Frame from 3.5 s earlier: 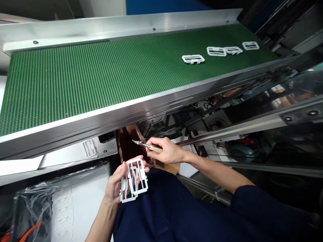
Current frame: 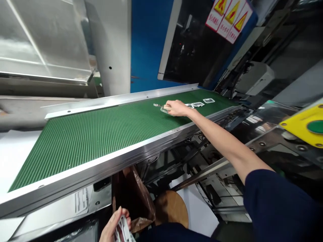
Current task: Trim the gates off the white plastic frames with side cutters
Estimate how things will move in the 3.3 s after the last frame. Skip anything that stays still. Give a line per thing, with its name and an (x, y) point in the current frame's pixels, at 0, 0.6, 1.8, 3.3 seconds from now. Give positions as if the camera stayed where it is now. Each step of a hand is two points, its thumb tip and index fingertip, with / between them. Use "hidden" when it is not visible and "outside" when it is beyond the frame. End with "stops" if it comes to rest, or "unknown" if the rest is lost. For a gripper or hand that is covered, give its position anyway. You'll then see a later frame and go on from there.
side cutters with beige handles: (161, 107) (140, 181) (138, 195) (144, 237)
stack of white plastic frames: (124, 231) outside (112, 212) outside
white plastic frame: (166, 110) (130, 210) (137, 216) outside
left hand: (128, 208)/(125, 211) (125, 207)/(124, 211) (127, 206)/(124, 215) outside
right hand: (170, 113)/(168, 109) (136, 193)/(139, 194) (136, 217)/(139, 205) (157, 235)/(149, 226)

